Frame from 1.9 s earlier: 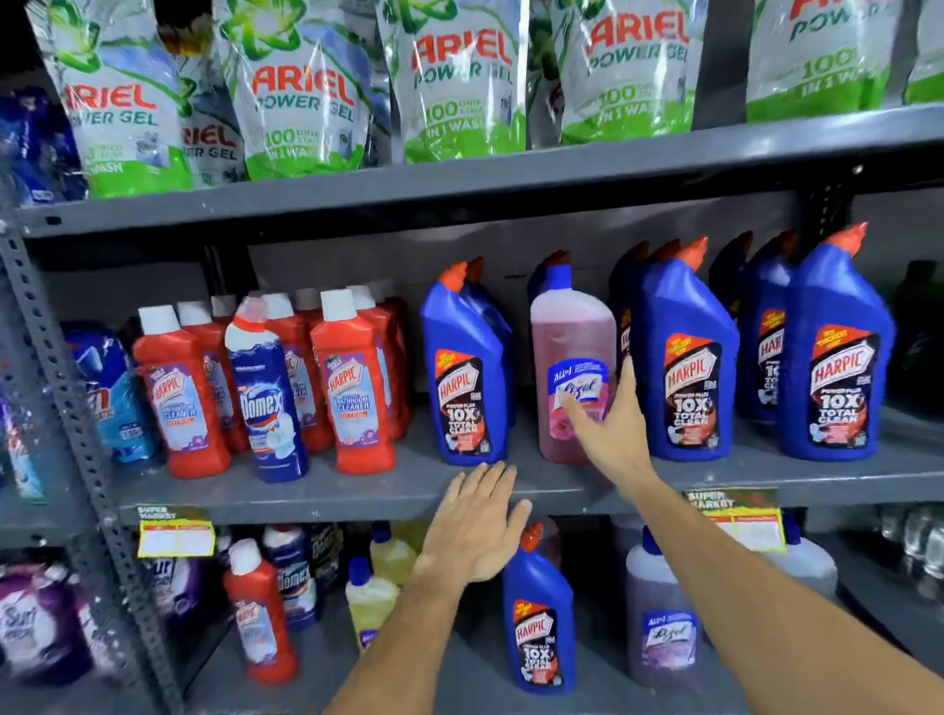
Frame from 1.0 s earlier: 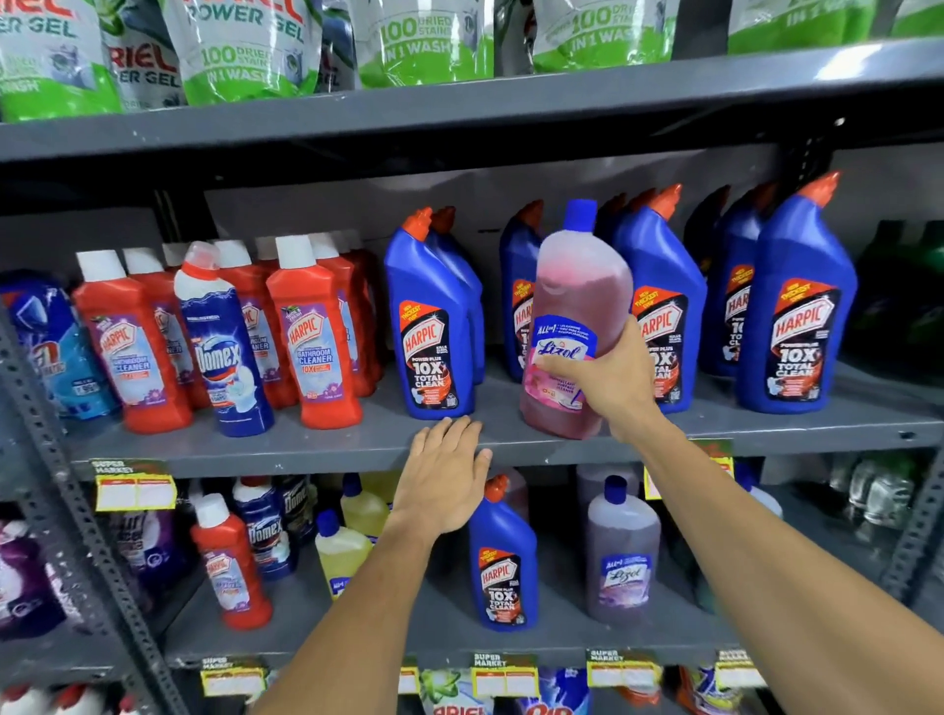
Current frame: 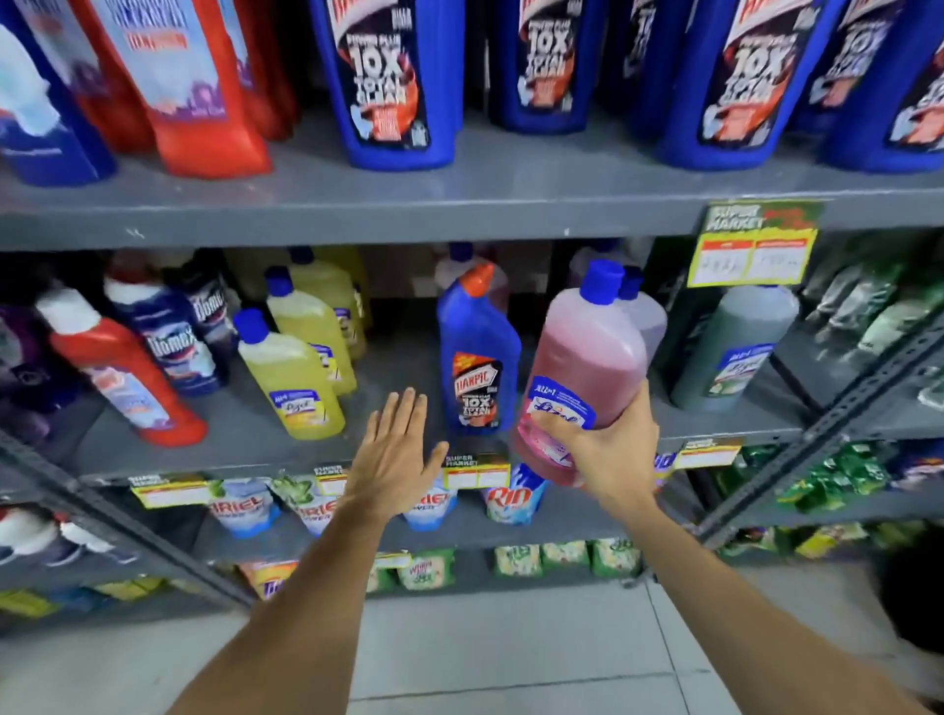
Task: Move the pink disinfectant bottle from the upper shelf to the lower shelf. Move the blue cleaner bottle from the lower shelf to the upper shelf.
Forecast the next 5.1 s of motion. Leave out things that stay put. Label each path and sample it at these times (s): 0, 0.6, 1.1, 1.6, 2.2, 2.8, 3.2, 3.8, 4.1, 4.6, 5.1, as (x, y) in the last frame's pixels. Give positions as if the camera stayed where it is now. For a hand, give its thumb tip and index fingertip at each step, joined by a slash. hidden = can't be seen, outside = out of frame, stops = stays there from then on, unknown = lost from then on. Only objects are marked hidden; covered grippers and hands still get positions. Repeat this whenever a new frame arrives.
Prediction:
pink Lizol disinfectant bottle: (584, 374) (552, 348) (552, 347) (544, 328) (546, 338) stops
blue Harpic cleaner bottle: (476, 357) (476, 357) (476, 357) (476, 357) (476, 357) (476, 366) (491, 381) (543, 40) outside outside outside
left hand: (443, 437)/(418, 391) (441, 451)/(425, 414) (440, 449)/(424, 414) (441, 449)/(424, 414) (413, 453)/(398, 417) (414, 452)/(399, 416) (415, 446)/(394, 410) (359, 217)/(299, 127) (418, 194)/(380, 161) stops
right hand: (533, 413)/(602, 371) (524, 379)/(574, 361) (530, 397)/(560, 390) (522, 382)/(549, 380) (489, 377)/(520, 319) (460, 392)/(492, 333) (471, 410)/(508, 355) (497, 70)/outside outside (529, 146)/outside (545, 123)/(591, 47)

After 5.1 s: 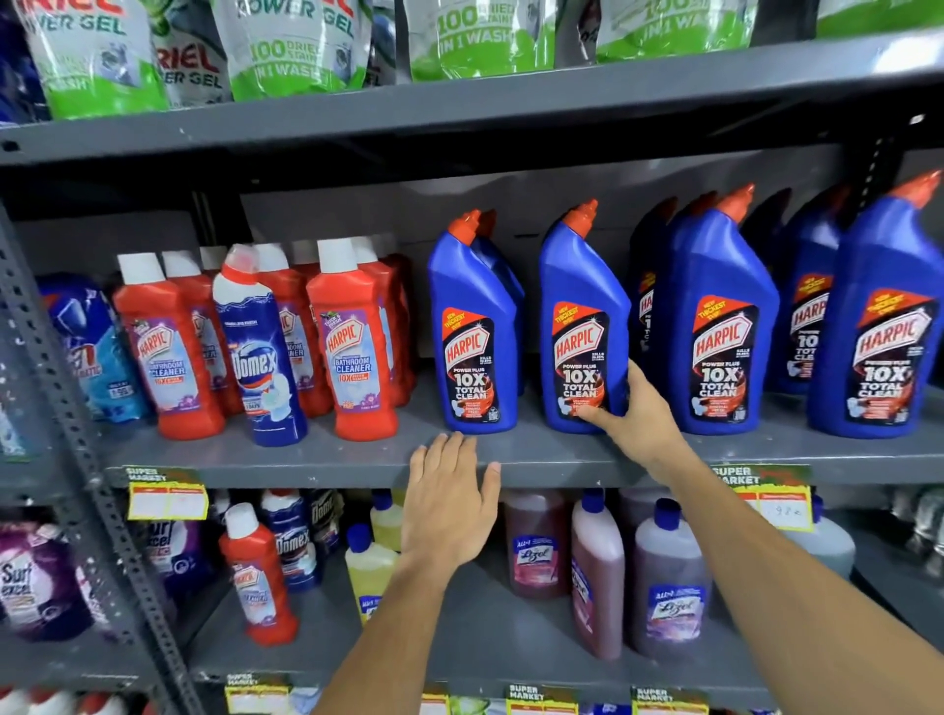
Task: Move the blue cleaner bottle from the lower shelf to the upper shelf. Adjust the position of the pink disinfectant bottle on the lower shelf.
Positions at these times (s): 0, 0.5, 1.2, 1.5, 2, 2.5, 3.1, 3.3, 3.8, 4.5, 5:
pink Lizol disinfectant bottle: (597, 575) (597, 575) (597, 575) (597, 575) (597, 575) (590, 562) (571, 570) (541, 576) (546, 566) stops
left hand: (490, 464)/(468, 436) (491, 464)/(468, 438) (489, 464)/(469, 437) (491, 464)/(469, 436) (490, 522)/(463, 465) (479, 657)/(458, 605) (465, 675)/(450, 632) stops
right hand: (576, 410)/(604, 362) (577, 415)/(611, 361) (583, 412)/(615, 362) (582, 412)/(616, 366) (561, 485)/(625, 421) (568, 596)/(620, 547) (562, 614)/(595, 592) (541, 625)/(562, 592) (546, 644)/(569, 604) stops

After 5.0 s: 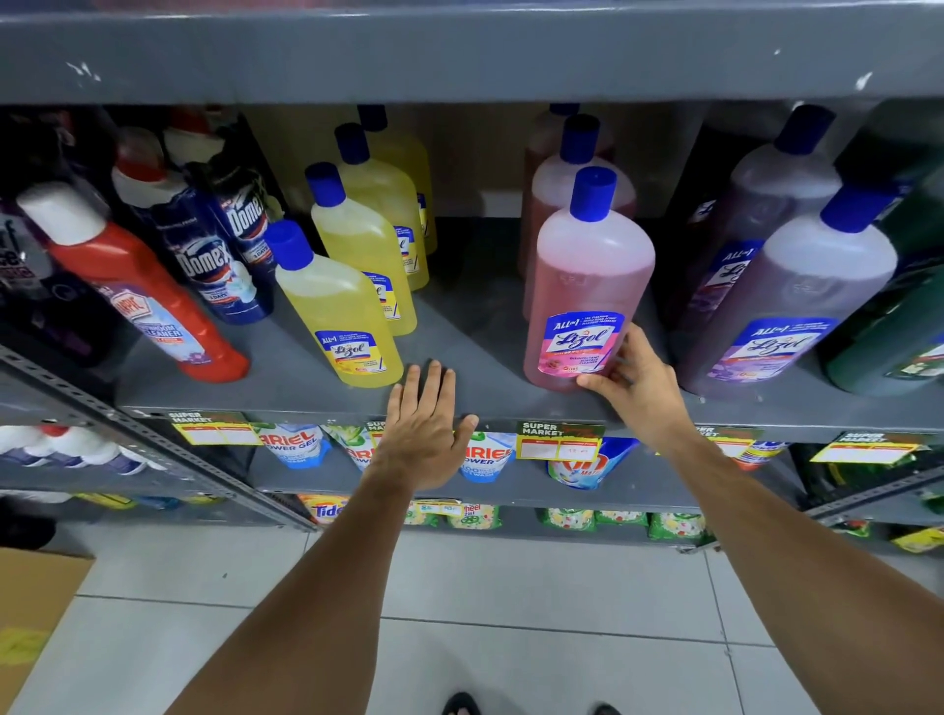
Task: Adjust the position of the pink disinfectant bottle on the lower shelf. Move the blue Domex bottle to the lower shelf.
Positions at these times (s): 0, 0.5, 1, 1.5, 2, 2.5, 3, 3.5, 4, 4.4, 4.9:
blue Domex bottle: outside outside outside outside outside outside outside (231, 293) (272, 270) (274, 251) (241, 255)
left hand: (469, 413)/(447, 368) (467, 413)/(442, 364) (374, 358)/(285, 264) outside outside outside outside (156, 414)/(121, 367) (194, 402)/(168, 363) stops
right hand: (579, 379)/(601, 333) (587, 391)/(620, 353) (503, 277)/(524, 232) outside outside outside outside (154, 345)/(206, 280) (239, 306)/(287, 254) (256, 291)/(302, 238) (261, 359)/(276, 340)

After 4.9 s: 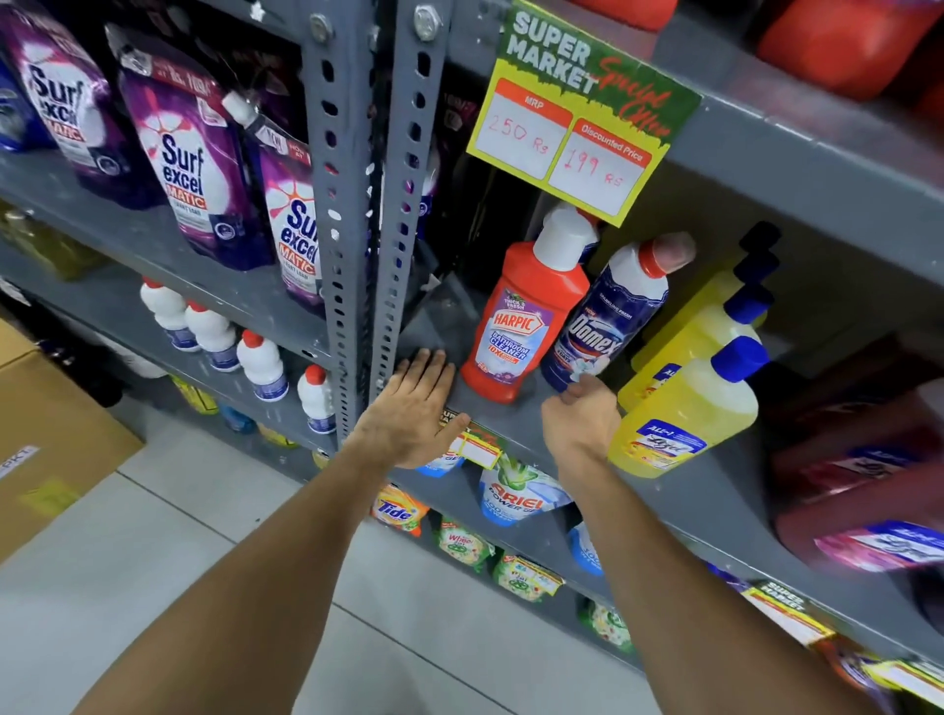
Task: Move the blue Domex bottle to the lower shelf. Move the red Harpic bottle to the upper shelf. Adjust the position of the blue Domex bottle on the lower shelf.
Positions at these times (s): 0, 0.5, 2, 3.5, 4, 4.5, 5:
blue Domex bottle: (614, 315) (637, 323) (637, 323) (637, 323) (637, 323) (637, 323) (612, 314)
red Harpic bottle: (525, 308) (545, 324) outside outside outside outside hidden
left hand: (464, 412)/(447, 358) (456, 413)/(446, 359) (690, 107)/(651, 7) (688, 106)/(642, 11) (670, 144)/outside (478, 415)/(458, 349) (451, 414)/(432, 367)
right hand: (555, 402)/(565, 387) (528, 346)/(556, 319) outside (884, 52)/(936, 3) outside (578, 367)/(638, 321) (565, 364)/(603, 351)

